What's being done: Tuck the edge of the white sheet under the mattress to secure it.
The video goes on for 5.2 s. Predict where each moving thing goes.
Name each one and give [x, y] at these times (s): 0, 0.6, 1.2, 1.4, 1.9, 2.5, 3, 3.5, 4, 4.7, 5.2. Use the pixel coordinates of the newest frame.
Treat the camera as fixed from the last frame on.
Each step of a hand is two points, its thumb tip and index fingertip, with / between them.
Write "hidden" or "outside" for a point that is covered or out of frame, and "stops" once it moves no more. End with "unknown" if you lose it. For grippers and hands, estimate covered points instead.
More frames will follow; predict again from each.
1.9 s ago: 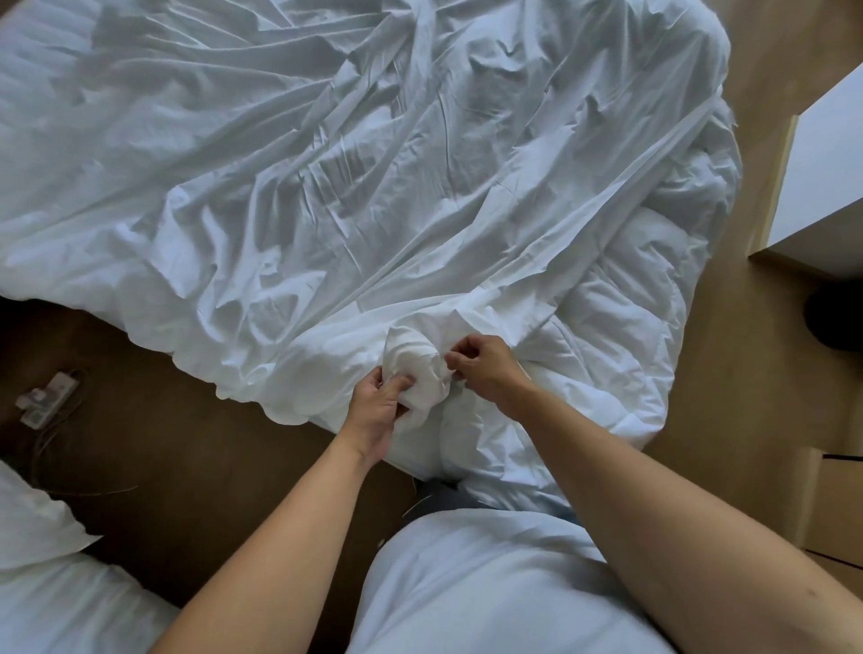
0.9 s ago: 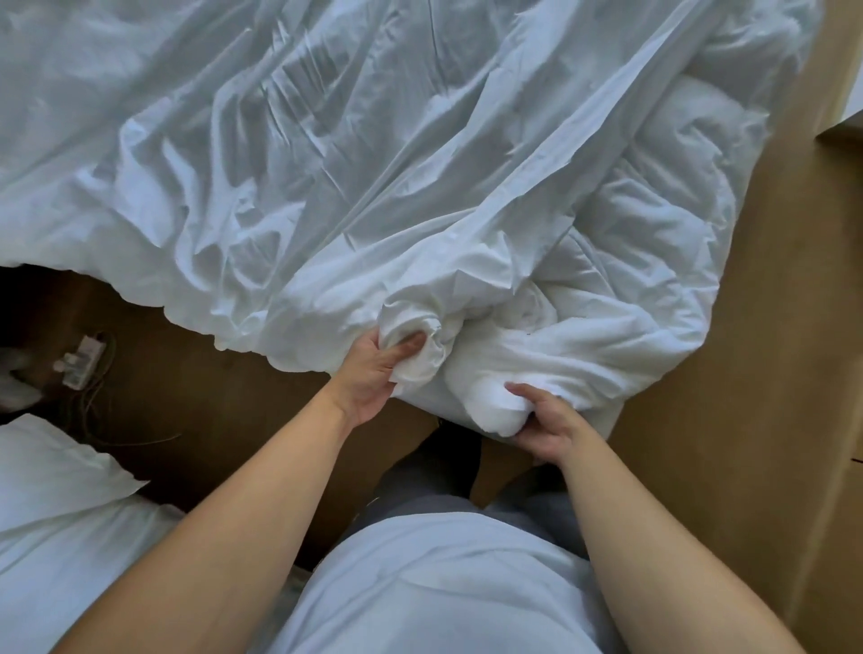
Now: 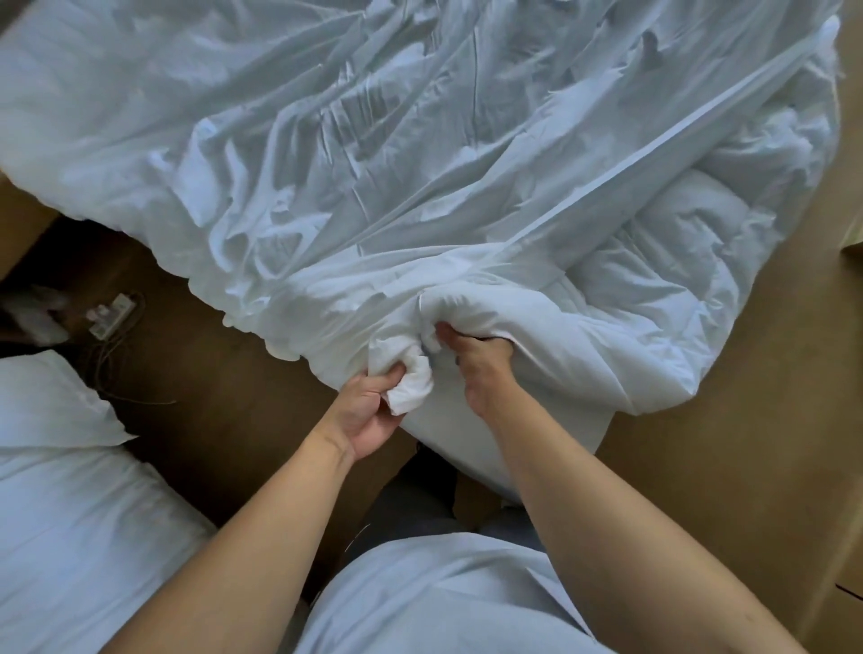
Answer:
white duvet cover sheet: [398, 169] [397, 160] [392, 161] [391, 162] [394, 150] [390, 159] [386, 186] [428, 204] [436, 213] [398, 205] [409, 221]
white quilted duvet insert: [661, 270] [652, 262] [645, 257] [639, 257] [638, 252] [633, 257] [626, 283] [679, 325] [687, 344] [646, 339] [662, 348]
left hand: [408, 366]/[419, 351] [384, 364]/[405, 341] [411, 374]/[414, 357] [412, 369]/[415, 355] [418, 352]/[423, 344] [414, 365]/[415, 368] [422, 383]/[429, 383] [444, 391]/[440, 393] [443, 399]/[445, 397] [435, 386]/[434, 389] [429, 452]/[424, 429]
right hand: [432, 328]/[447, 322] [424, 357]/[424, 353] [419, 363]/[419, 358] [418, 362]/[415, 362] [430, 354]/[416, 360] [424, 358]/[425, 409] [466, 370]/[469, 377] [501, 417]/[506, 408] [481, 438]/[451, 402] [492, 403]/[503, 420] [470, 435]/[480, 435]

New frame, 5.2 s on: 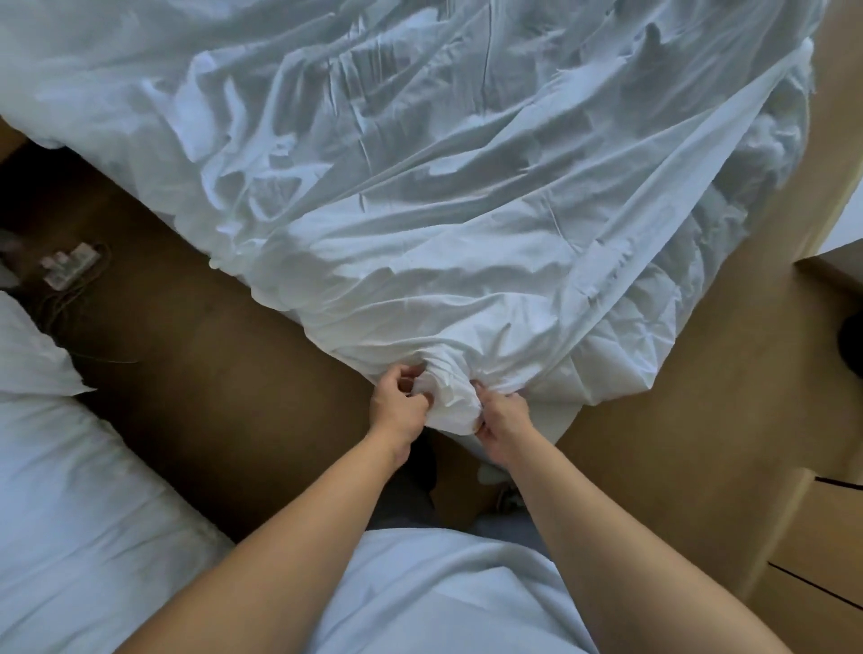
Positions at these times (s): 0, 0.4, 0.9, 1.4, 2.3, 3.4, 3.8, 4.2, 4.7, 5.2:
white duvet cover sheet: [425, 162] [461, 210] [460, 226] [473, 249] [547, 276] [497, 273] [502, 282] [490, 282] [496, 312] [507, 304]
white quilted duvet insert: [667, 283] [706, 324] [664, 330] [661, 323] [760, 326] [706, 336] hidden hidden hidden [665, 372]
left hand: [426, 394]/[423, 371] [473, 406]/[444, 397] [452, 392]/[433, 389] [461, 415]/[451, 432] [507, 444]/[493, 443] [476, 472]/[465, 469] [489, 454]/[489, 459] [490, 448]/[486, 455] [492, 467]/[480, 463] [498, 433]/[458, 439]
right hand: [466, 383]/[473, 386] [495, 409]/[497, 419] [516, 434]/[515, 443] [554, 393]/[557, 404] [614, 387]/[605, 393] [516, 431]/[519, 431] [453, 385]/[451, 339] [454, 359]/[453, 359] [493, 374]/[503, 332] [492, 381]/[487, 325]

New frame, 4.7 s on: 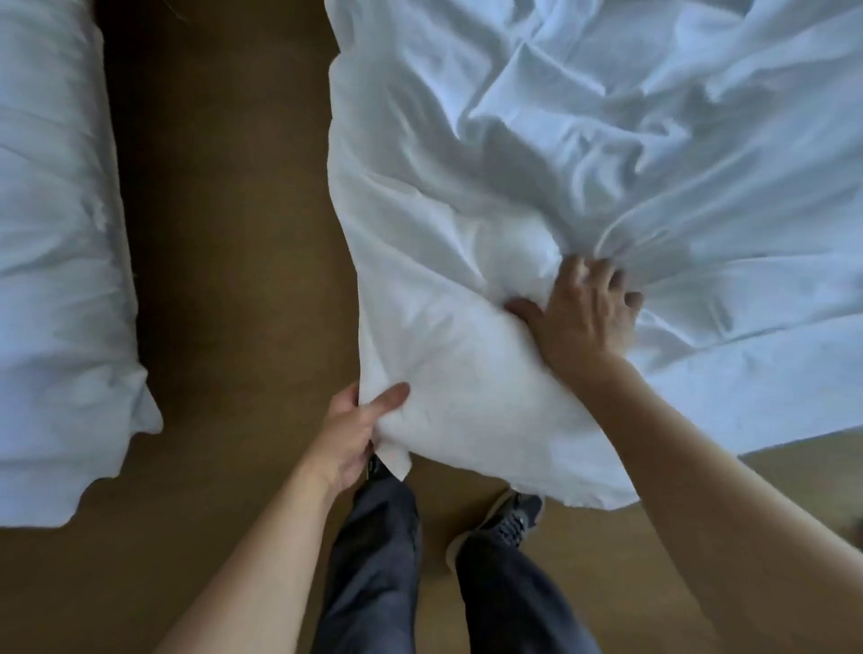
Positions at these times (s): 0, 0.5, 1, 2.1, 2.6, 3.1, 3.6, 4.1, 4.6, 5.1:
white duvet cover sheet: [593, 216] [623, 209] [616, 235] outside outside outside outside outside outside outside
white quilted duvet insert: hidden [831, 472] [831, 472] [831, 472] [831, 472] outside outside outside outside [850, 230]
left hand: [411, 389]/[403, 377] [456, 354]/[401, 322] [405, 341]/[361, 328] outside outside outside outside outside outside outside
right hand: [511, 294]/[569, 259] [506, 294]/[566, 221] [507, 310]/[526, 302] outside outside outside outside outside outside outside

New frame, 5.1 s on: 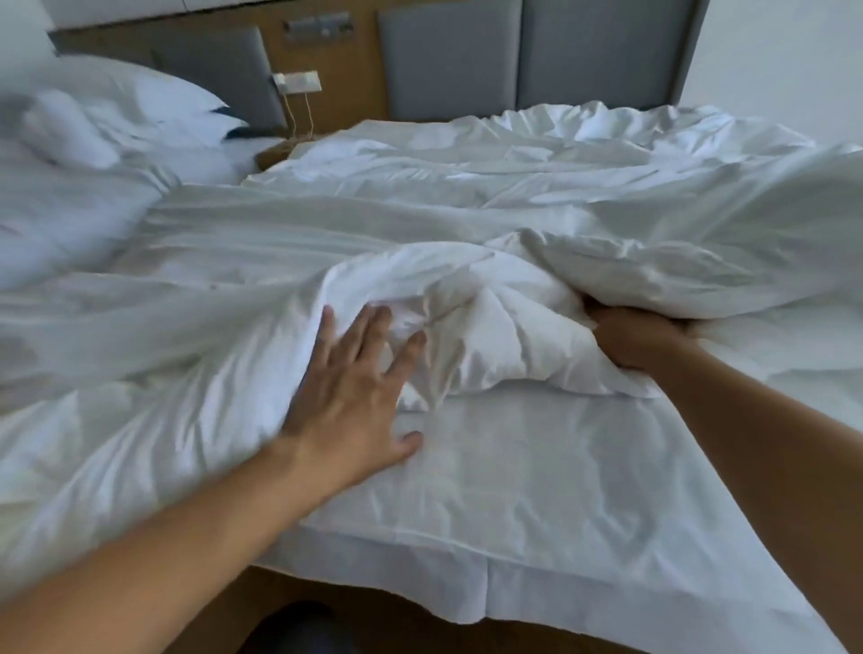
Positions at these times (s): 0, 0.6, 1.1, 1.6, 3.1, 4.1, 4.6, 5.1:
white duvet cover sheet: [472, 209] [479, 160] [425, 168] [411, 182] [420, 172] [358, 187] [433, 155] [522, 143]
white quilted duvet insert: [405, 330] [331, 247] [251, 253] [257, 215] [266, 226] [238, 241] [291, 239] [419, 233]
left hand: [414, 418]/[409, 335] [264, 190]/[278, 193] [241, 324]/[263, 253] [251, 225]/[251, 223] [351, 296]/[336, 305] [279, 411]/[229, 429] [433, 364]/[454, 340] [531, 344]/[517, 339]
right hand: [571, 313]/[583, 285] [589, 235]/[592, 249] [342, 289]/[366, 235] [359, 234]/[413, 238] [346, 251]/[363, 227] [349, 284]/[351, 232] [429, 303]/[404, 240] [582, 356]/[557, 214]

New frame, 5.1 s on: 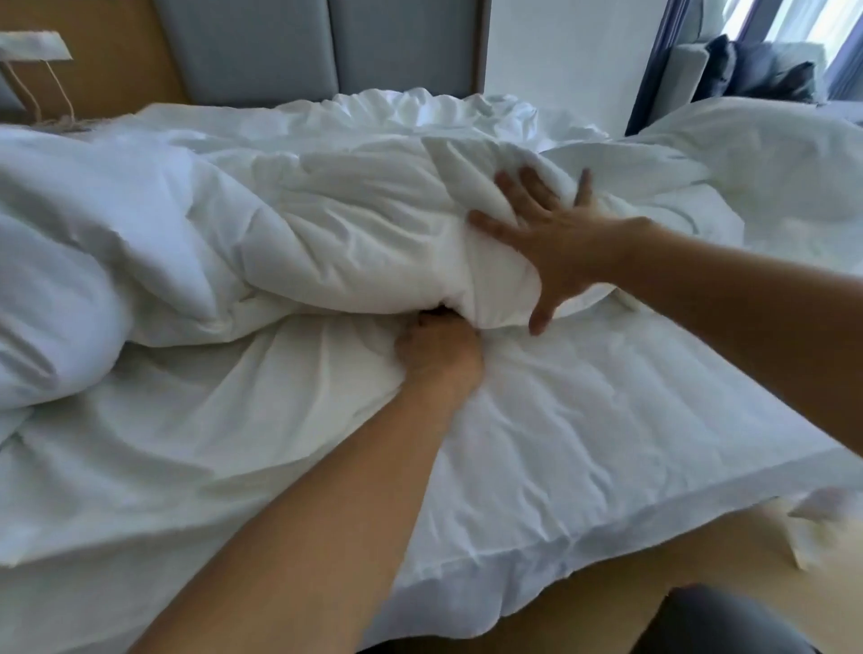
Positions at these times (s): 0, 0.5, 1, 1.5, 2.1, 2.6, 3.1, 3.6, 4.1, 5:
white duvet cover sheet: [418, 128] [481, 126] [511, 133] [553, 107] [581, 90] [564, 98] [602, 90] [634, 97] [648, 101] [853, 107]
white quilted duvet insert: [337, 236] [401, 225] [423, 218] [529, 196] [471, 204] [515, 196] [542, 192] [563, 201] [624, 197] [662, 230]
left hand: [466, 332]/[446, 330] [481, 324]/[463, 335] [550, 303]/[517, 280] [551, 289]/[529, 287] [616, 360]/[594, 353] [660, 288]/[634, 302] [740, 321]/[701, 300] [773, 319]/[777, 322] [766, 297]/[736, 285] outside
right hand: [527, 333]/[475, 200] [506, 240]/[473, 187] [505, 236]/[475, 196] [618, 272]/[590, 207] [584, 252]/[550, 191] [675, 259]/[654, 216] [682, 281]/[684, 205] [776, 225]/[793, 192] [814, 206]/[823, 189] outside/[859, 307]

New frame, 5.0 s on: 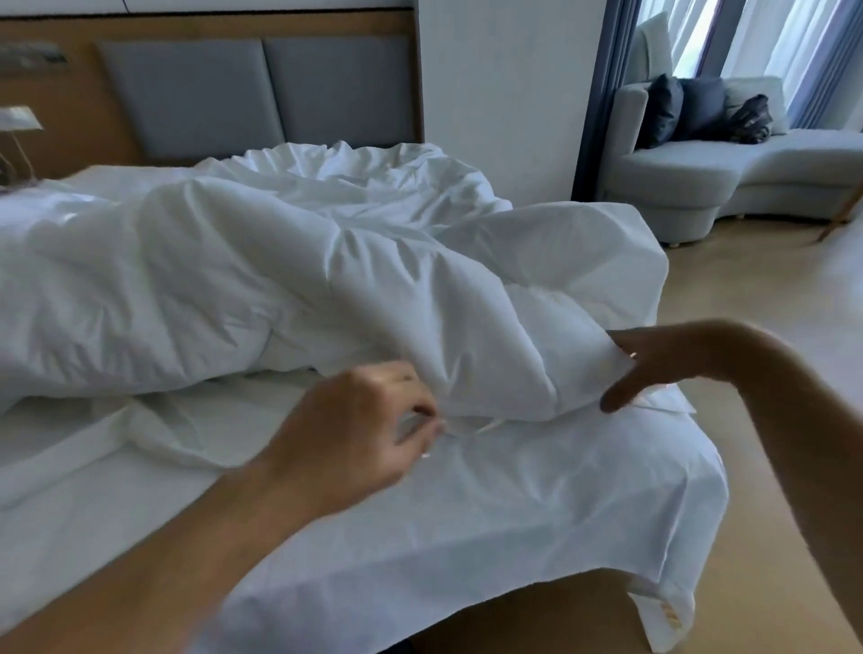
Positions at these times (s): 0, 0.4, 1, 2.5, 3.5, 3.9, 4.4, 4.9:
white duvet cover sheet: [351, 196] [296, 208] [223, 212] [240, 220] [281, 169] [312, 146] [368, 141] [414, 137]
white quilted duvet insert: [297, 303] [253, 330] [208, 355] [229, 414] [289, 181] [310, 221] [340, 203] [295, 237]
left hand: [449, 430]/[443, 410] [279, 375]/[273, 295] [190, 413]/[225, 361] [291, 361]/[296, 365] [304, 205]/[320, 166] [415, 223]/[408, 201] [489, 226]/[447, 224] [449, 235]/[439, 246]
right hand: [603, 423]/[585, 371] [384, 356]/[402, 240] [293, 325]/[350, 250] [468, 280]/[505, 287] [470, 188]/[515, 220] [525, 189]/[528, 194] [514, 252]/[537, 254] [532, 216]/[540, 214]

